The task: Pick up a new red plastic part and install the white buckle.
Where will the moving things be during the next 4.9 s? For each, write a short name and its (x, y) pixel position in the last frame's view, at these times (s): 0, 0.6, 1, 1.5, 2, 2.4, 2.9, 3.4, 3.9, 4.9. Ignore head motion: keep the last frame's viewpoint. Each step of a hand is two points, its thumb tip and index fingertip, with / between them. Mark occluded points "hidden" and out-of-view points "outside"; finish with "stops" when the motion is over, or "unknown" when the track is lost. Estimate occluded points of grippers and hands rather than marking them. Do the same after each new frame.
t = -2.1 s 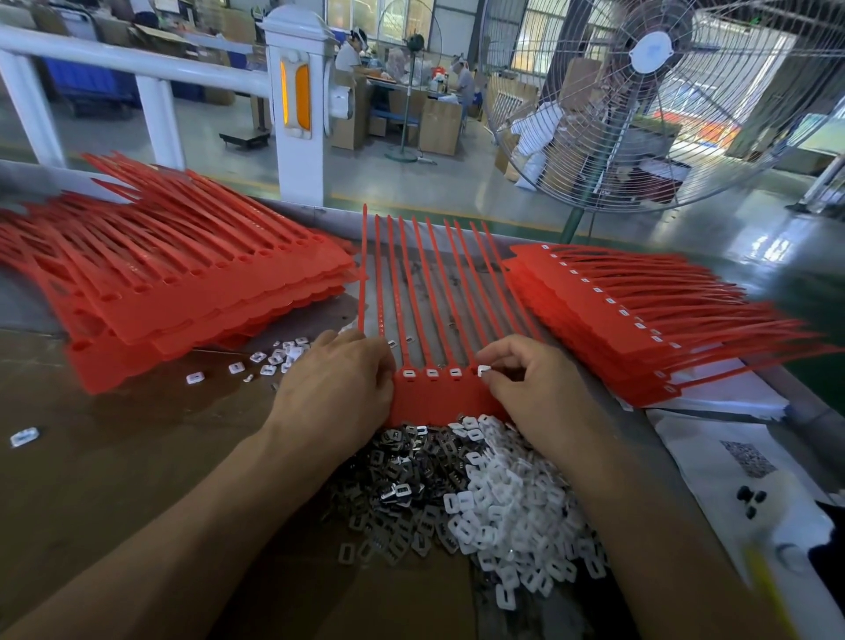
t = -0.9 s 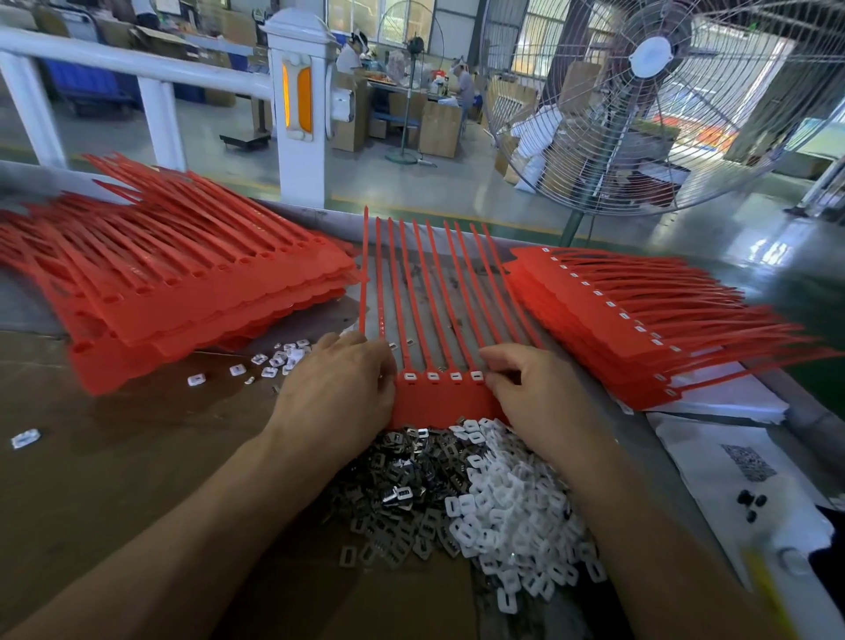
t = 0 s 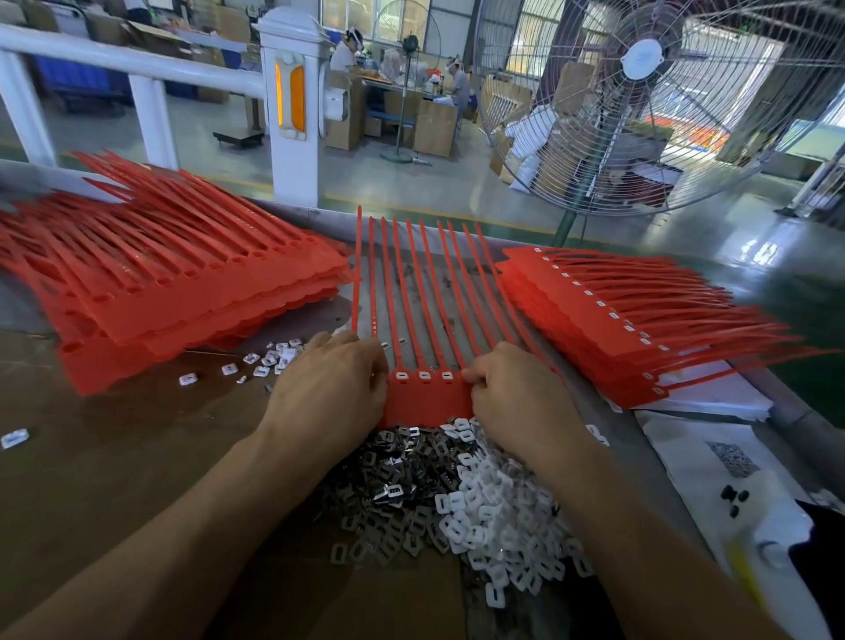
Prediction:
white buckle: hidden hidden (461, 420) (479, 383) (489, 370) (491, 363) (496, 364) (492, 370) stops
left hand: (383, 360)/(387, 364) (387, 369)/(389, 368) (395, 373)/(413, 363) (393, 370)/(412, 365) (396, 375)/(411, 367) (396, 376)/(410, 368) stops
right hand: (489, 379)/(460, 376) (457, 415)/(461, 415) (458, 414)/(465, 416) (480, 379)/(477, 375) (488, 370)/(483, 359) (493, 361)/(489, 353) (499, 361)/(495, 356) (497, 363)/(489, 356) (491, 366)/(483, 358) (506, 375)/(480, 368)

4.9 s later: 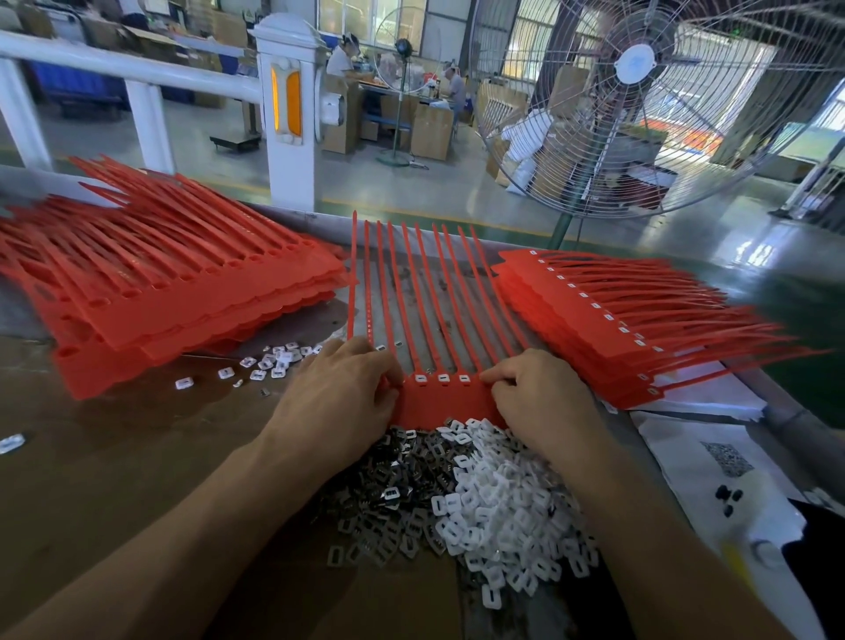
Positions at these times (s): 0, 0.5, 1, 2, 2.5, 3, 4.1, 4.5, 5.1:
white buckle: hidden hidden (489, 423) (521, 369) (511, 368) (507, 373) stops
right hand: (502, 377)/(476, 371) (478, 428)/(483, 419) (482, 413)/(489, 415) (525, 361)/(519, 362) (512, 364)/(506, 358) (510, 366)/(502, 363) (510, 368)/(502, 361) (529, 369)/(511, 362) (527, 380)/(502, 371)

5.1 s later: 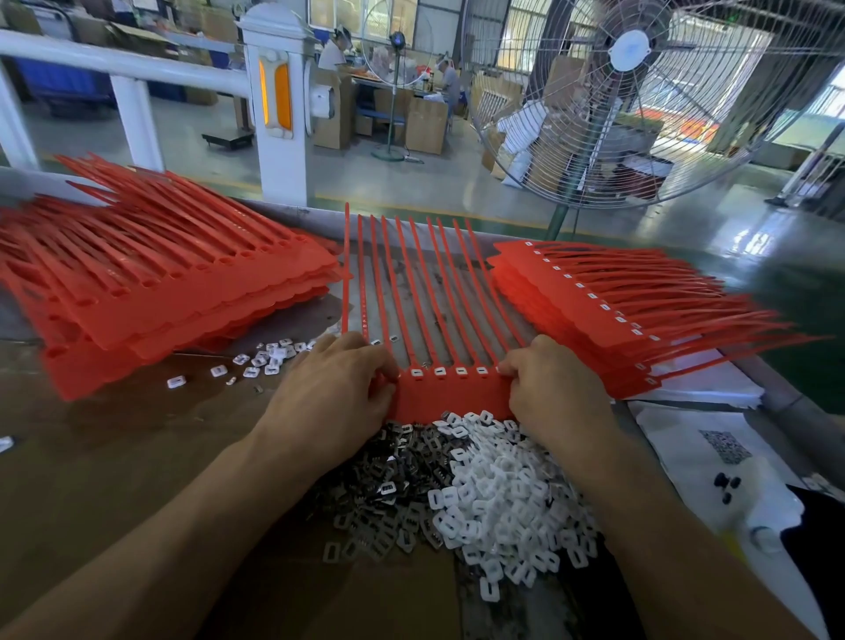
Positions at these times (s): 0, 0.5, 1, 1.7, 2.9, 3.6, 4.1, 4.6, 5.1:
white buckle: hidden hidden (467, 420) (521, 361) (517, 370) (515, 370) hidden hidden hidden
right hand: (523, 373)/(498, 364) (504, 364)/(494, 362) (466, 420)/(462, 413) (522, 356)/(519, 351) (533, 367)/(518, 355) (532, 373)/(512, 370) (534, 371)/(509, 367) (470, 406)/(466, 404) (460, 418)/(467, 418)

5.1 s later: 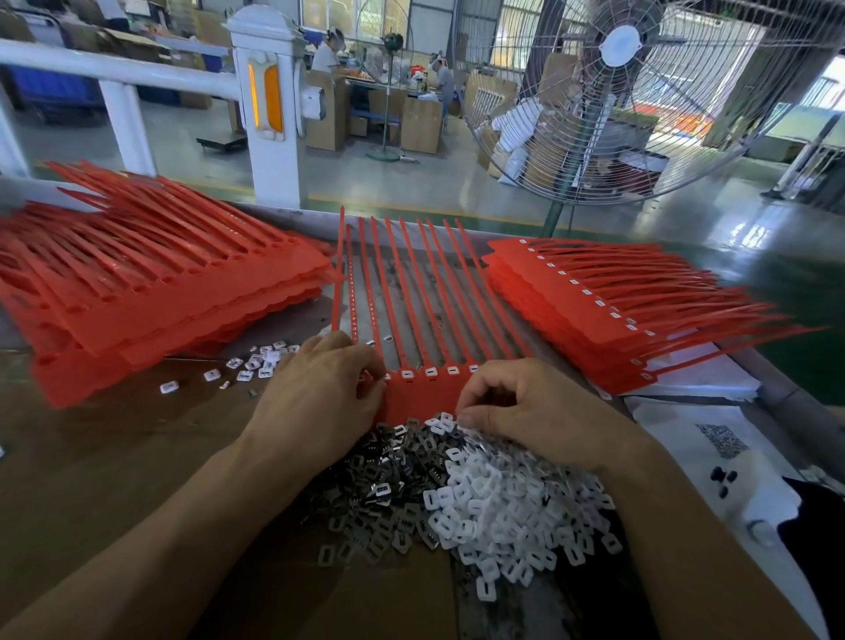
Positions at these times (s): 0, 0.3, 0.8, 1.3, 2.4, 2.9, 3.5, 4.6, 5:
red plastic seal strip: (437, 375) (438, 375) (437, 375) (438, 374) (438, 375) (438, 375) (439, 374) (449, 362) (454, 356)
white buckle: (452, 371) (452, 371) (452, 371) (452, 371) (452, 371) (452, 371) (452, 370) (461, 355) (467, 349)
white buckle: (473, 368) (473, 368) (473, 368) (473, 368) (473, 368) (473, 368) (473, 369) (484, 349) (491, 343)
white buckle: (494, 368) (494, 368) (494, 368) (494, 368) (494, 368) (494, 368) (494, 367) (508, 341) (515, 335)
white buckle: hidden hidden hidden (514, 366) (514, 366) (514, 366) (514, 366) (531, 333) (539, 327)
white buckle: (459, 420) (476, 388) (481, 362) (548, 356) (533, 366) (533, 365) (534, 363) (558, 322) (566, 317)
left hand: (385, 374)/(386, 367) (385, 375)/(386, 368) (385, 374)/(386, 368) (385, 377)/(386, 369) (385, 376)/(387, 367) (386, 375)/(386, 366) (353, 348)/(332, 336) (356, 343)/(353, 332) (362, 322)/(364, 310)
right hand: (456, 417)/(462, 417) (473, 374)/(471, 377) (484, 363)/(473, 350) (551, 349)/(541, 346) (542, 363)/(529, 358) (544, 369)/(525, 362) (535, 359)/(542, 379) (542, 320)/(529, 322) (551, 312)/(540, 319)

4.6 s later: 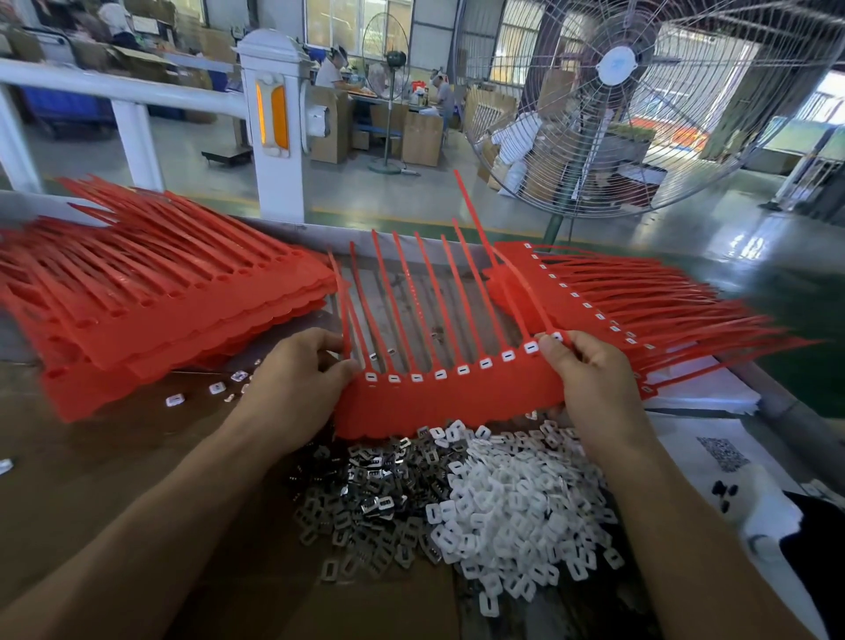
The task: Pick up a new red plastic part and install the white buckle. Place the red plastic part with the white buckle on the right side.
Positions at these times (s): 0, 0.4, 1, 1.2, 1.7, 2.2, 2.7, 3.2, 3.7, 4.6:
red plastic seal strip: (450, 376) (455, 370) (465, 355) (466, 346) (460, 337) (443, 356) (494, 324) (549, 287) (556, 304) (535, 299)
white buckle: (462, 369) (467, 363) (480, 348) (480, 341) (473, 330) (453, 352) (507, 321) (559, 286) (564, 304) (548, 300)
white buckle: (485, 363) (491, 357) (505, 345) (506, 336) (499, 328) (475, 346) (531, 322) (581, 298) (585, 311) (569, 309)
white buckle: (508, 355) (515, 349) (531, 338) (531, 331) (527, 324) (499, 340) (555, 321) (604, 308) (608, 320) (592, 318)
white buckle: (531, 347) (538, 341) (557, 332) (559, 326) (555, 319) (524, 334) (579, 322) (629, 317) (629, 331) (615, 326)
white buckle: (557, 337) (565, 332) (585, 324) (588, 319) (585, 314) (552, 326) (606, 319) (657, 322) (654, 339) (644, 334)
left hand: (358, 357)/(356, 346) (365, 337)/(366, 325) (371, 326)/(372, 313) (369, 321)/(375, 300) (348, 310)/(359, 291) (345, 317)/(358, 298) (392, 341)/(368, 263) (375, 341)/(382, 281) (406, 358)/(414, 332) (434, 274)/(455, 256)
right hand: (542, 334)/(529, 336) (550, 326)/(540, 333) (574, 320)/(558, 323) (575, 316)/(560, 319) (578, 312)/(559, 312) (539, 325)/(530, 304) (596, 318)/(595, 298) (650, 318)/(652, 305) (639, 339)/(643, 316) (630, 335)/(633, 314)

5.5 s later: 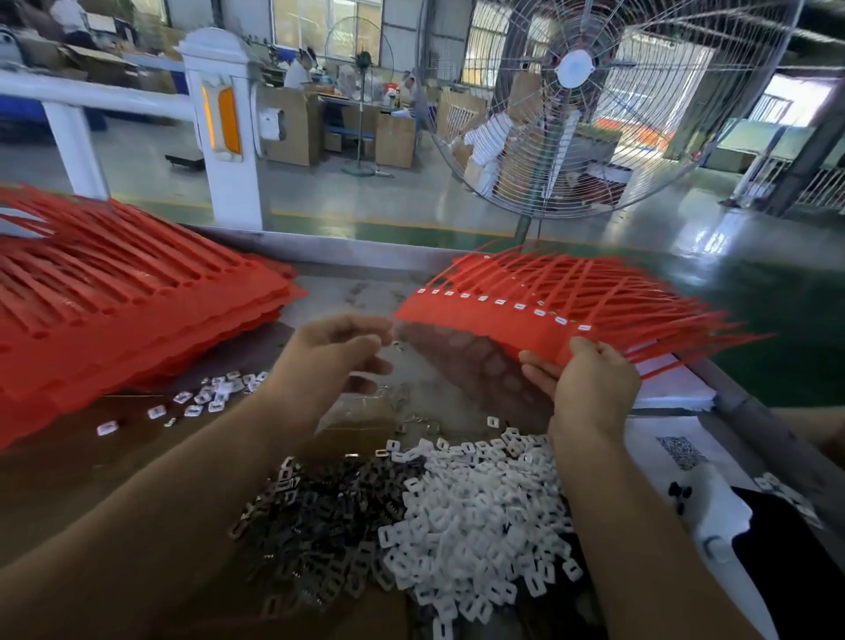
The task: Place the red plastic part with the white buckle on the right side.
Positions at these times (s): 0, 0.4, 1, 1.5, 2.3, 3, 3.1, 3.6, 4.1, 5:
red plastic seal strip: (491, 305) (474, 312) (492, 260) (470, 301) (442, 250) (416, 216) (430, 205) (431, 184) (533, 271) (531, 297)
white buckle: (500, 302) (480, 309) (496, 254) (475, 297) (437, 244) (422, 219) (437, 210) (442, 192) (548, 286) (538, 298)
white buckle: (520, 306) (498, 313) (517, 259) (490, 301) (452, 254) (440, 236) (456, 229) (460, 217) (560, 305) (550, 307)
white buckle: (540, 313) (517, 316) (539, 266) (506, 304) (469, 266) (460, 255) (475, 250) (477, 241) (574, 323) (565, 319)
white buckle: (560, 319) (538, 320) (563, 275) (524, 311) (488, 283) (480, 277) (492, 273) (493, 265) (588, 332) (582, 332)
white buckle: (585, 327) (559, 322) (590, 287) (544, 319) (510, 303) (499, 298) (510, 296) (507, 285) (604, 343) (604, 345)
left hand: (372, 345)/(388, 333) (320, 367)/(346, 362) (318, 359)/(344, 357) (322, 364)/(347, 362) (396, 276)/(397, 259) (380, 248)/(376, 233) (390, 238)/(382, 221) (390, 220)/(372, 214) (481, 273)/(486, 263) (493, 319)/(500, 308)
right hand: (576, 346)/(562, 338) (548, 336)/(538, 335) (577, 307)/(558, 303) (528, 343)/(526, 343) (483, 329)/(476, 339) (471, 323)/(460, 330) (481, 320)/(470, 329) (479, 310)/(465, 322) (545, 332)/(530, 332) (561, 344)/(539, 365)

